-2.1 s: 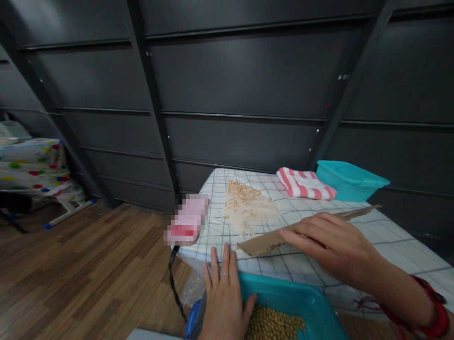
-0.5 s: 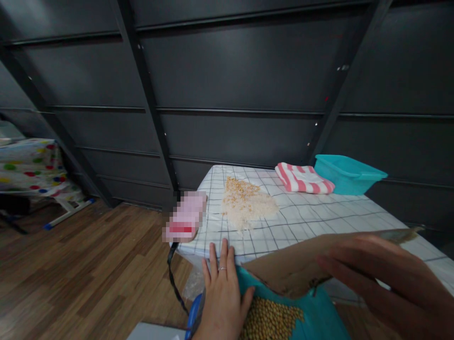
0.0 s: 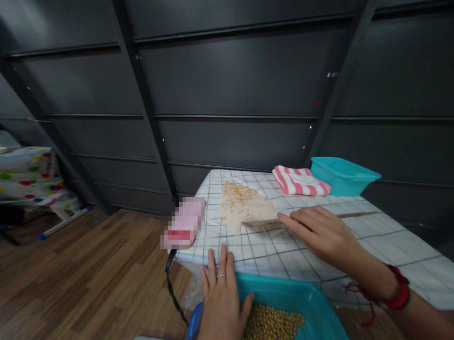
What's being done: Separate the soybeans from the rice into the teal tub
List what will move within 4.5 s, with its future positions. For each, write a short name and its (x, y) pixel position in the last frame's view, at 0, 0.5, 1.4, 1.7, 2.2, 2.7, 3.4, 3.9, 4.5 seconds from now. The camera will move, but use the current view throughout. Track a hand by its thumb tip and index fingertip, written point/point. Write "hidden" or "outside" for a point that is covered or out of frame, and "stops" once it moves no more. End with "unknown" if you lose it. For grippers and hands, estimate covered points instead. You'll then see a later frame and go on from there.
brown cardboard strip: (304, 221) (302, 243) (294, 258) (298, 260) (293, 240) (276, 220) (285, 207) stops
left hand: (240, 290)/(232, 255) (237, 291)/(228, 255) (231, 293)/(228, 262) (228, 291)/(226, 263) (227, 289)/(225, 265) (229, 290)/(227, 265) (235, 289)/(231, 266) stops
right hand: (298, 224)/(279, 217) (307, 255)/(279, 245) (309, 289)/(273, 275) (323, 296)/(282, 280) (303, 264)/(273, 251) (279, 229)/(262, 222) (284, 209)/(266, 204) stops

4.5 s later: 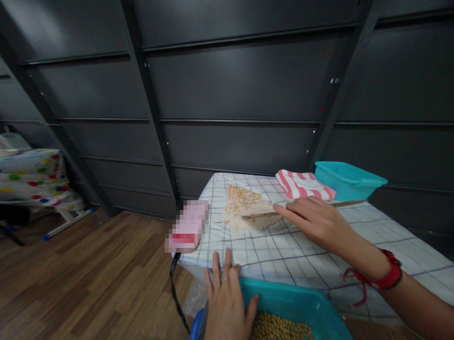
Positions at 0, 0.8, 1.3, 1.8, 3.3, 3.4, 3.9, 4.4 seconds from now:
brown cardboard strip: (298, 212) (299, 214) (302, 221) (304, 229) (313, 243) (316, 247) (331, 256) (353, 290)
right hand: (293, 213)/(276, 207) (302, 216)/(279, 209) (309, 224)/(288, 220) (312, 231)/(291, 227) (321, 249)/(298, 246) (326, 250)/(303, 246) (330, 266)/(303, 256) (392, 328)/(343, 288)

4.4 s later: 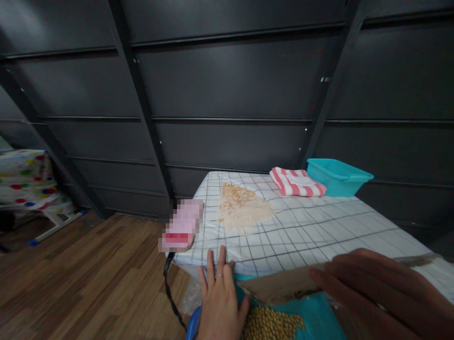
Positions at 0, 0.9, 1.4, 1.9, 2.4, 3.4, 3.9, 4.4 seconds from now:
brown cardboard strip: (326, 278) (257, 198) (261, 208) (256, 202) (261, 214) (282, 229) (303, 230) (327, 231)
right hand: (359, 311)/(317, 277) (243, 207)/(236, 206) (254, 221)/(246, 222) (241, 211)/(234, 210) (253, 228)/(245, 226) (284, 235)/(271, 237) unknown

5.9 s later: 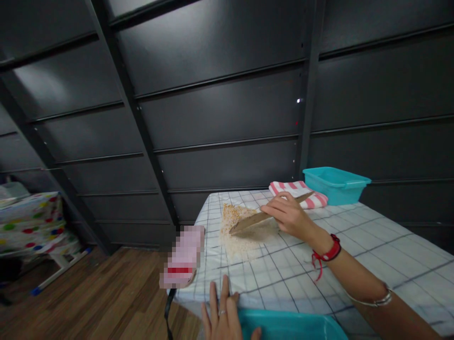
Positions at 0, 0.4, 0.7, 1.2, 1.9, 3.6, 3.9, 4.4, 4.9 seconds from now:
brown cardboard strip: (271, 212) (285, 215) (281, 216) (289, 215) (290, 217) (290, 209) (296, 209) (290, 220) (300, 224)
right hand: (275, 210)/(259, 210) (288, 209)/(272, 213) (286, 212)/(270, 213) (294, 212)/(276, 211) (295, 214)/(276, 213) (269, 210)/(267, 199) (284, 201)/(277, 200) (278, 211)/(270, 212) (295, 221)/(281, 218)

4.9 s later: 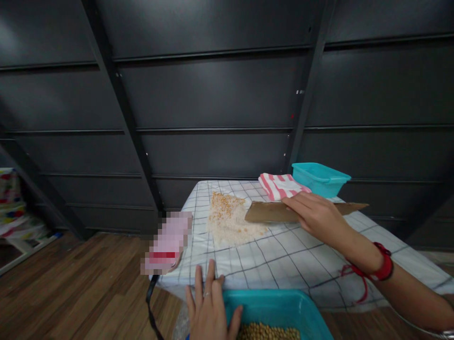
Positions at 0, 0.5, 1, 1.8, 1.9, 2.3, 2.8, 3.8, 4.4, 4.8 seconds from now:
brown cardboard strip: (301, 211) (290, 216) (301, 226) (312, 226) (323, 227) (328, 240) (337, 252) (297, 239) (305, 253) (308, 255)
right hand: (296, 207)/(281, 203) (294, 215)/(275, 215) (309, 225)/(287, 224) (319, 224)/(301, 221) (324, 225)/(303, 221) (334, 237)/(312, 237) (342, 251)/(320, 254) (286, 242)/(274, 242) (301, 255)/(288, 263) (308, 256)/(293, 263)

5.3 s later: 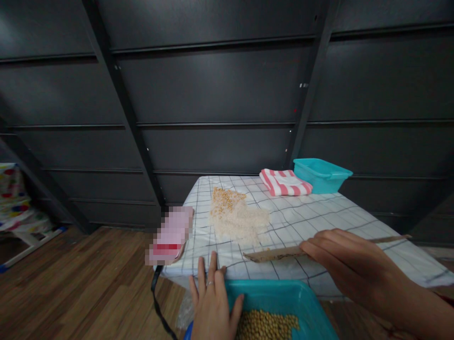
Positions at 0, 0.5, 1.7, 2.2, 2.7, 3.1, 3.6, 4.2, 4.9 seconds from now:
brown cardboard strip: (321, 248) (326, 237) (326, 255) (326, 265) (329, 256) (305, 230) (260, 227) (253, 202) (250, 187)
left hand: (231, 290)/(225, 272) (232, 290)/(226, 272) (232, 291)/(227, 273) (231, 290)/(226, 273) (232, 291)/(226, 273) (232, 290)/(226, 273) (227, 293)/(222, 273) (219, 293)/(216, 273) (221, 296)/(216, 275)
right hand: (315, 254)/(311, 264) (329, 239)/(308, 242) (320, 257)/(317, 272) (341, 286)/(305, 278) (324, 260)/(319, 275) (299, 232)/(287, 232) (246, 231)/(238, 228) (241, 200)/(233, 198) (243, 184)/(234, 182)

